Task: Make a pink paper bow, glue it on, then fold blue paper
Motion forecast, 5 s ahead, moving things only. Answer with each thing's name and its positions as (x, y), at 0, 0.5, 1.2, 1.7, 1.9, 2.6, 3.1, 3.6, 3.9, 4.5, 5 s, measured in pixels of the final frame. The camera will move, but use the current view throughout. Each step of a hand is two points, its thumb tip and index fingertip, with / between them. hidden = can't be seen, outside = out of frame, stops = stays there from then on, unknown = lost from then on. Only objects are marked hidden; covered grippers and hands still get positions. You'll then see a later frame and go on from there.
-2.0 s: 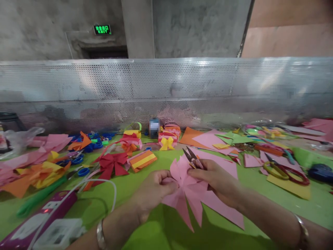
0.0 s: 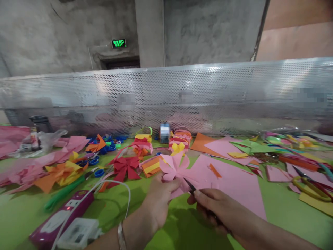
small dark thread snips: (197, 194) (205, 198) (201, 198) (202, 198) (201, 198) (201, 197) (196, 191) stops
left hand: (185, 180)/(180, 174) (188, 184)/(184, 181) (189, 183)/(188, 178) (190, 183)/(187, 176) (190, 184)/(188, 177) (192, 184)/(189, 176) (192, 185)/(189, 178) (183, 179)/(184, 181) (183, 180)/(184, 175) (184, 181)/(184, 172) (187, 184)/(186, 175)
right hand: (191, 190)/(192, 205) (193, 186)/(193, 202) (194, 184)/(195, 204) (194, 184)/(196, 205) (194, 183)/(196, 205) (193, 186)/(199, 206) (193, 187)/(201, 206) (192, 188)/(196, 204) (192, 187)/(199, 206) (192, 187)/(204, 209) (192, 188)/(204, 210)

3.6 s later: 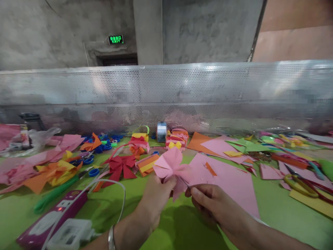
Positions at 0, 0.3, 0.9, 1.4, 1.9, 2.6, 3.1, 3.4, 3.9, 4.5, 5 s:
pink paper bow cutout: (173, 172) (174, 172) (174, 173) (175, 174) (176, 174) (175, 173) (179, 173) (177, 170) (173, 167) (171, 162) (168, 162)
small dark thread snips: (189, 188) (189, 189) (189, 189) (190, 189) (190, 189) (190, 190) (197, 187) (197, 182) (194, 191) (192, 186) (188, 183)
left hand: (179, 179)/(180, 180) (179, 179)/(180, 174) (180, 180)/(180, 171) (183, 183)/(182, 174) (185, 184)/(184, 175) (180, 180)/(180, 173) (189, 184)/(182, 178) unknown
right hand: (187, 187)/(191, 203) (187, 187)/(194, 205) (187, 186)/(199, 208) (187, 187)/(199, 209) (188, 187)/(198, 209) (185, 189)/(193, 203) (187, 191)/(197, 200) (188, 185)/(198, 191) (194, 198)/(193, 208) (190, 192)/(197, 198) (188, 184)/(193, 201)

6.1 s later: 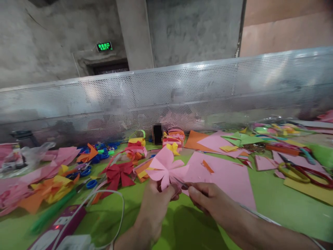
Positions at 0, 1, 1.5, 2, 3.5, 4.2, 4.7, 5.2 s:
pink paper bow cutout: (168, 170) (168, 170) (168, 171) (169, 173) (172, 177) stops
right hand: (185, 188)/(189, 201) (185, 188)/(198, 204) (184, 188)/(199, 203) (184, 189)/(201, 205) stops

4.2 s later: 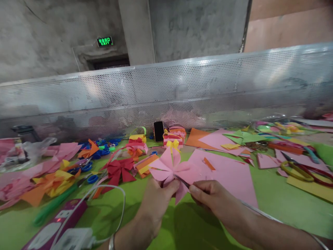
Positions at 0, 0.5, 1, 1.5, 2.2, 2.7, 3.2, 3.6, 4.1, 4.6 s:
pink paper bow cutout: (173, 173) (173, 173) (174, 174) (165, 165) (197, 208) (189, 162) (174, 177) (179, 173) (158, 162) (167, 166)
small dark thread snips: (188, 185) (188, 186) (188, 186) (195, 180) (202, 172) (215, 166) (201, 176) (202, 175) (187, 184) (188, 183)
left hand: (182, 182)/(181, 176) (182, 182)/(182, 176) (182, 183)/(182, 179) (173, 175)/(167, 187) (203, 213)/(200, 216) (178, 183)/(177, 176) (184, 179)/(182, 177) (187, 182)/(185, 181) (170, 171)/(167, 174) (175, 177)/(172, 183)
right hand: (185, 187)/(202, 201) (185, 187)/(200, 202) (186, 186)/(202, 202) (186, 193)/(186, 188) (197, 184)/(195, 182) (203, 164)/(210, 167) (186, 185)/(194, 187) (186, 187)/(190, 191) (188, 183)/(191, 199) (186, 182)/(189, 197)

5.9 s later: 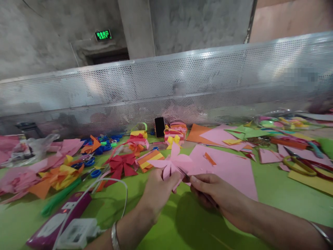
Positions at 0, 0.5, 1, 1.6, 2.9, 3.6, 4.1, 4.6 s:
pink paper bow cutout: (172, 165) (172, 165) (172, 165) (173, 165) (173, 170) (174, 170) (176, 173) (176, 173)
left hand: (181, 174)/(178, 182) (183, 175)/(177, 184) (182, 176)/(177, 183) (182, 177)/(178, 184) (180, 170)/(177, 181) (175, 172)/(179, 173) (177, 178)/(181, 177) (178, 175)/(182, 172)
right hand: (187, 176)/(195, 192) (187, 177)/(193, 192) (186, 178)/(195, 193) (187, 180)/(197, 194) stops

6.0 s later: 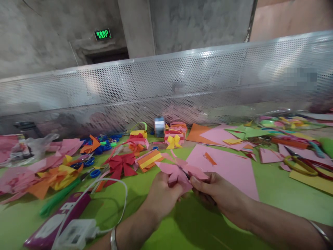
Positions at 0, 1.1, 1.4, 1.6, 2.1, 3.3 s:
pink paper bow cutout: (178, 172) (171, 162) (172, 164) (172, 163) (172, 163) (172, 167)
left hand: (186, 184)/(187, 183) (180, 175)/(180, 173) (180, 176)/(180, 173) (181, 176)/(180, 173) (182, 178)/(181, 175) (181, 175)/(177, 190)
right hand: (188, 179)/(197, 193) (186, 179)/(190, 195) (186, 179)/(191, 193) (186, 179)/(190, 194) (186, 180)/(191, 195) (186, 182)/(187, 196)

